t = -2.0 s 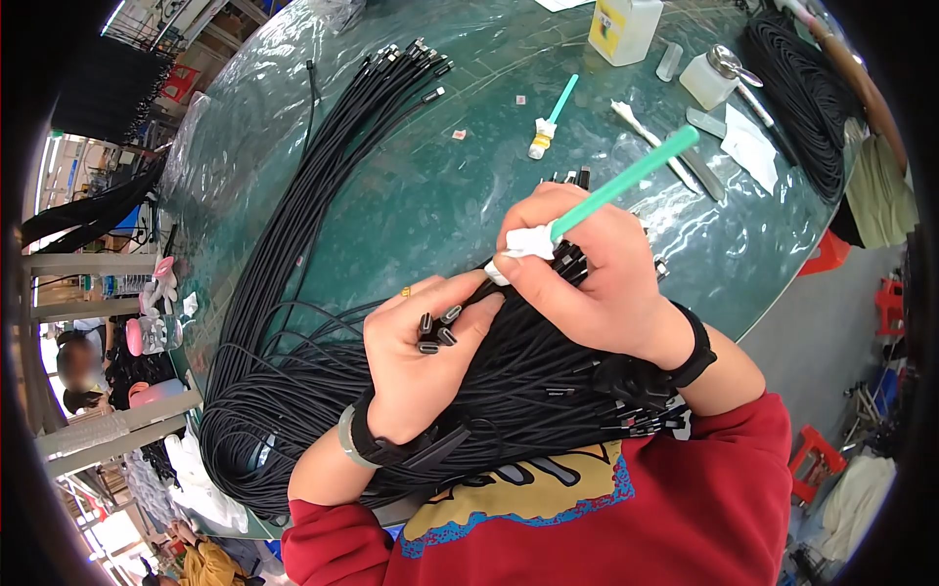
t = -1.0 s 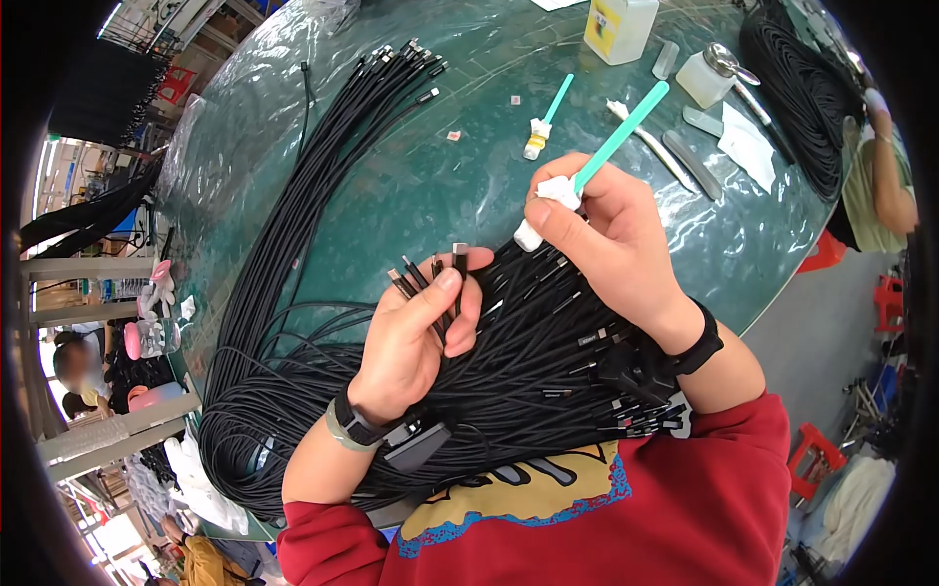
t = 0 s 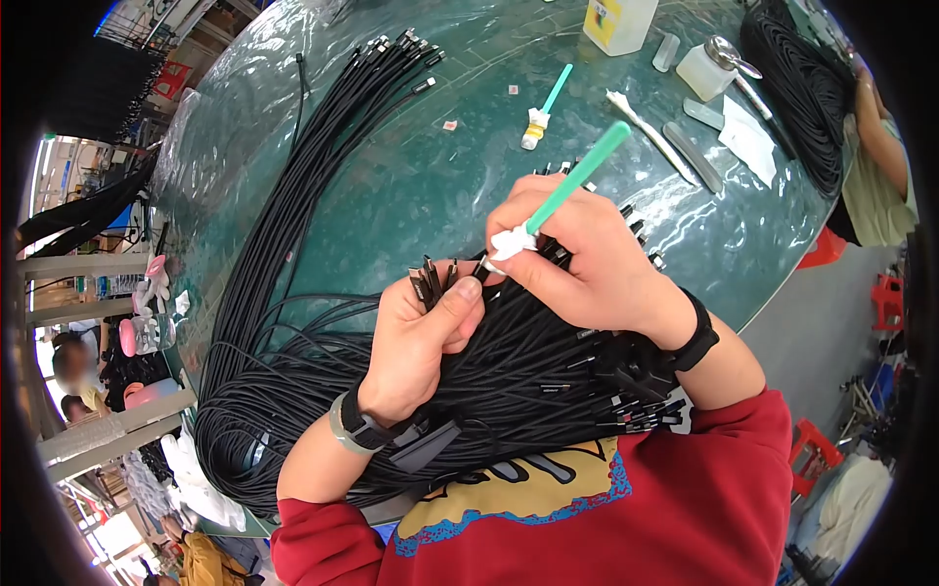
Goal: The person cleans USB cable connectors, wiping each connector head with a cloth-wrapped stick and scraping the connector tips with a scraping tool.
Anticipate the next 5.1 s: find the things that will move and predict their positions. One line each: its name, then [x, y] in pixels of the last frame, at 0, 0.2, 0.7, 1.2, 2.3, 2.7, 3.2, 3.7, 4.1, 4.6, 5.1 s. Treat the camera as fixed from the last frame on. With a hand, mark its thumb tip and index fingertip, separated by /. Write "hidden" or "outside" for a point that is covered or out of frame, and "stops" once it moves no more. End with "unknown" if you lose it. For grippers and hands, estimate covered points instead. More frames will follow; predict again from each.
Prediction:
green stick with cloth-wrapped tip: [555, 201] [555, 197] [578, 188] [587, 220] [582, 234] [576, 227] [585, 232] [589, 220] [603, 170] [584, 155] [552, 179]
small bunch of black USB cables: [437, 287] [439, 290] [412, 309] [416, 315] [415, 298] [406, 295] [406, 280] [411, 278] [414, 283] [417, 295] [431, 293]
left hand: [471, 280]/[493, 276] [471, 282]/[494, 275] [473, 299]/[474, 279] [479, 304]/[471, 281] [459, 283]/[476, 279] [440, 275]/[473, 295] [426, 262]/[458, 301] [432, 265]/[460, 308] [445, 262]/[481, 259] [457, 273]/[489, 264] [473, 282]/[496, 279]
right hand: [506, 248]/[501, 236] [510, 244]/[505, 233] [514, 242]/[512, 222] [511, 266]/[511, 255] [501, 264]/[499, 254] [499, 261]/[497, 251] [489, 267]/[488, 259] [497, 248]/[497, 238] [522, 214]/[520, 193] [521, 202]/[517, 184] [499, 237]/[498, 223]

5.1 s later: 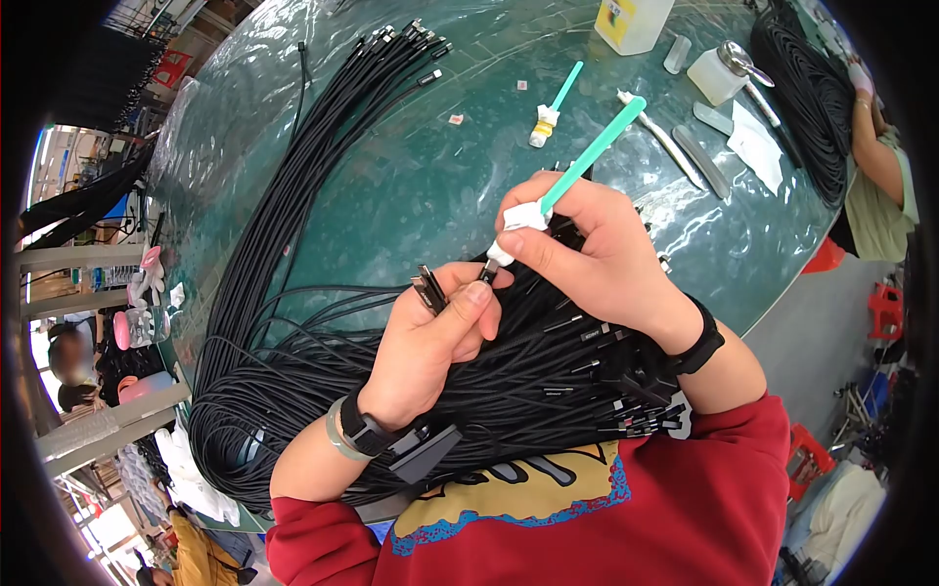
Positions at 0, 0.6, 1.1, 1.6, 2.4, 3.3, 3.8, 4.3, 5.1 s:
green stick with cloth-wrapped tip: [566, 180] [547, 195] [552, 208] [581, 174] [589, 221] [604, 220] [597, 201] [581, 236] [587, 227]
small bunch of black USB cables: [436, 294] [437, 296] [438, 298] [417, 303] [414, 316] [418, 309] [413, 301] [417, 306] [424, 313]
right hand: [509, 239]/[508, 224] [507, 253]/[506, 241] [513, 245]/[509, 233] [519, 232]/[519, 212] [509, 273]/[508, 263] [510, 258]/[513, 250] [515, 240]/[520, 232] [503, 266]/[502, 252] [503, 264]/[502, 253]

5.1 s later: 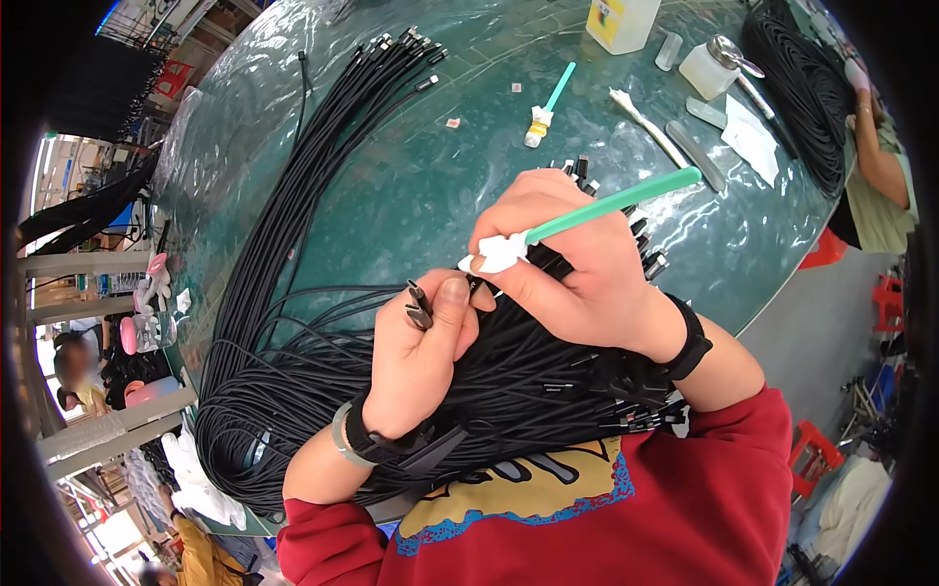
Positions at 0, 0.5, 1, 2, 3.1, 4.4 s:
green stick with cloth-wrapped tip: [575, 218] [572, 205] [601, 169] [548, 204] [580, 165] [546, 188]
small bunch of black USB cables: [423, 308] [413, 299] [440, 304] [463, 280] [449, 271] hidden
left hand: [454, 277]/[483, 307] [444, 273]/[476, 304] [473, 272]/[498, 271] [484, 289]/[501, 281] [468, 278]/[490, 267] unknown
right hand: [496, 256]/[494, 246] [503, 258]/[502, 249] [522, 216]/[523, 199] [502, 250]/[494, 235] [517, 218]/[519, 200] [498, 237]/[495, 221]

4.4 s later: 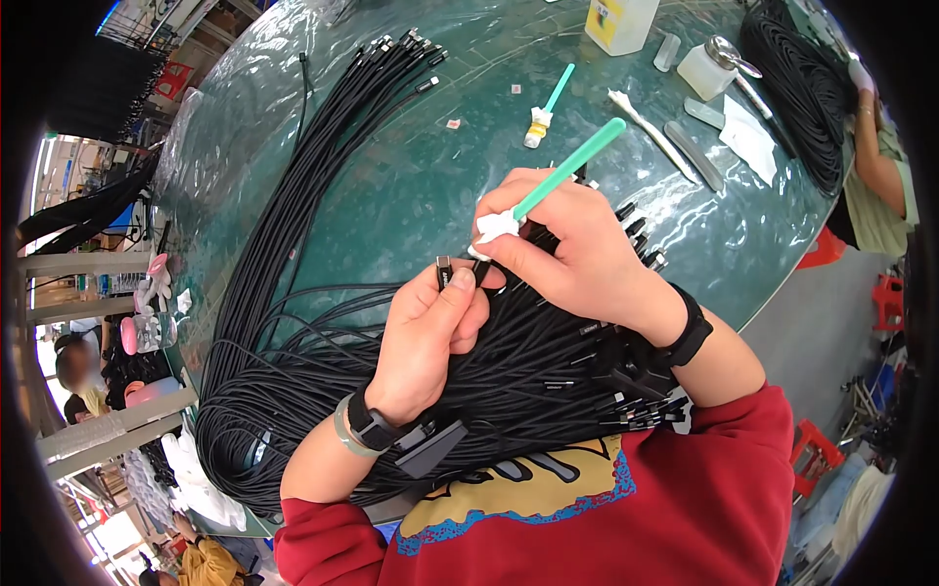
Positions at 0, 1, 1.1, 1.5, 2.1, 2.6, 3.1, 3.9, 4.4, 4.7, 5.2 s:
green stick with cloth-wrapped tip: [546, 188] [578, 175] [564, 198] [575, 177] [542, 197] [650, 127] [695, 157] [488, 434] [516, 422] [529, 423] [552, 379]
white-wrapped scraping tool: [656, 136] [656, 136] [656, 136] [656, 136] [656, 136] [665, 136] [620, 164] [436, 372] [458, 362] [477, 364] [489, 337]
small bunch of black USB cables: hidden [440, 272] [442, 271] [444, 276] [446, 276] [376, 308] [321, 354] [337, 345] [341, 344] [339, 350] [336, 364]
right hand: [499, 236]/[496, 220] [504, 237]/[504, 224] [502, 245]/[501, 232] [507, 237]/[505, 218] [513, 232]/[512, 223] [678, 154]/[681, 147] [619, 181]/[590, 174] [382, 398]/[379, 358] [390, 386]/[391, 350] [400, 382]/[402, 346] [432, 353]/[428, 318]

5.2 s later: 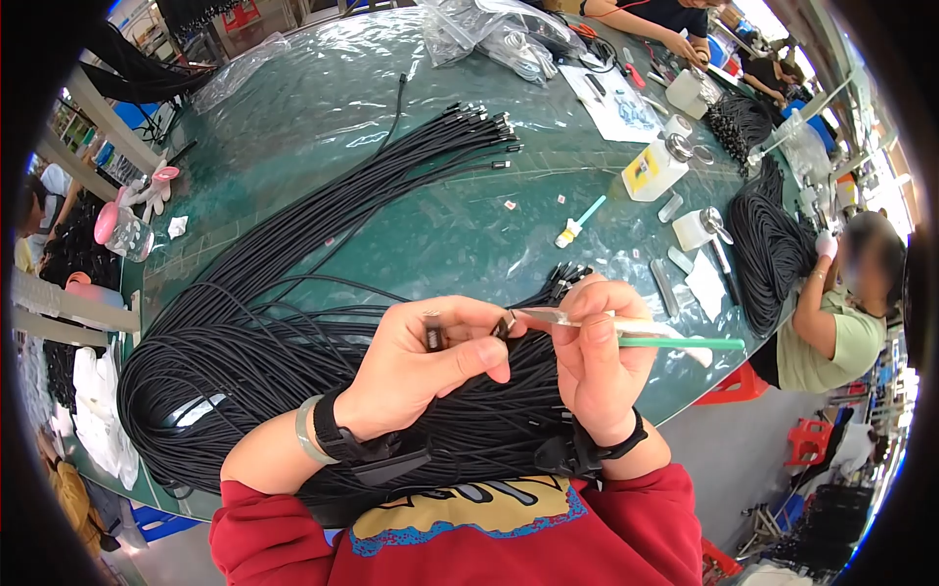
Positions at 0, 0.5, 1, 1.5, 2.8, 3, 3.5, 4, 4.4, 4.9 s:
green stick with cloth-wrapped tip: [646, 343] [629, 391] [617, 409] [617, 404] [628, 334] [627, 335] [627, 336] [615, 358] [637, 338] [635, 352]
white-wrapped scraping tool: [616, 325] [605, 367] [595, 378] [594, 374] [612, 325] [615, 327] [616, 328] [612, 347] [629, 332] [625, 345]
small bunch of black USB cables: [467, 333] [441, 331] [440, 333] [437, 335] [447, 348] stops
left hand: [497, 341]/[515, 338] [491, 353]/[490, 327] [484, 348]/[483, 331] [488, 351]/[479, 328] [498, 371]/[491, 347] [494, 372]/[489, 347] [496, 373]/[491, 348] [493, 369]/[486, 351] [485, 351]/[497, 325] [491, 369]/[503, 352]
right hand: [589, 327]/[580, 313] [535, 372]/[555, 351] [514, 376]/[537, 355] [521, 368]/[536, 349] [557, 312]/[559, 294] [556, 312]/[562, 294] [556, 314]/[563, 295] [550, 328]/[560, 306] [572, 311]/[571, 295] [572, 322]/[566, 310]

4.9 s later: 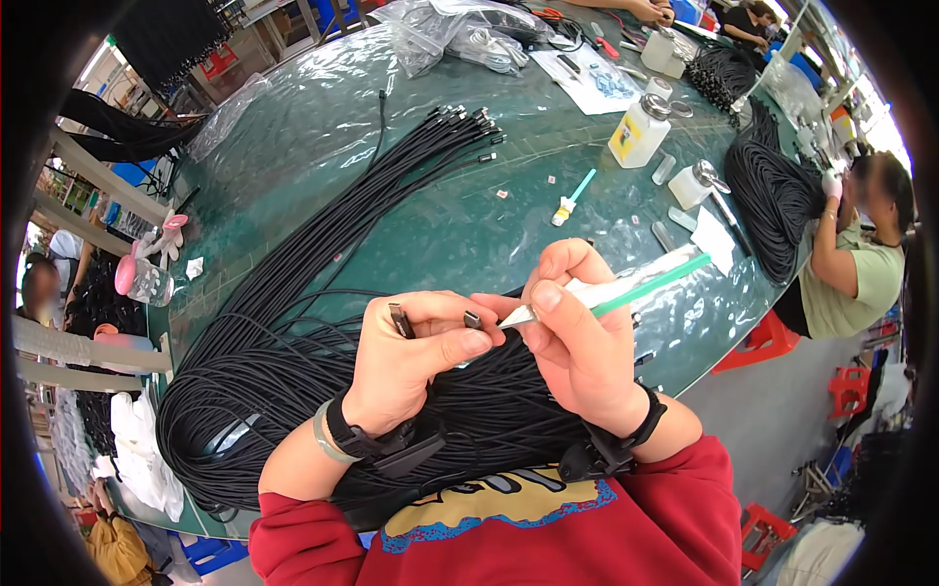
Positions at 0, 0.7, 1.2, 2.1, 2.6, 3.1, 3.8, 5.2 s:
green stick with cloth-wrapped tip: [616, 302] [611, 300] [609, 307] [650, 269] [623, 246] [583, 261] [584, 278] [588, 268]
white-wrapped scraping tool: [599, 293] [596, 293] [596, 298] [656, 249] [656, 234] stops
small bunch of black USB cables: [433, 321] [436, 327] [437, 327] [455, 323] [478, 329] [475, 326] [475, 324] [481, 311]
left hand: [480, 339]/[491, 322] [493, 344]/[491, 322] [491, 343]/[490, 319] [488, 324]/[507, 312] [509, 338]/[514, 317] [504, 333]/[508, 318] [502, 330]/[504, 313] [502, 308]/[513, 315]
right hand: [546, 282]/[541, 273] [536, 283]/[535, 270] [533, 287]/[533, 273] [630, 272]/[634, 279] [604, 239]/[578, 280] [542, 284]/[542, 280] [538, 300]/[543, 287] [541, 291]/[544, 280]

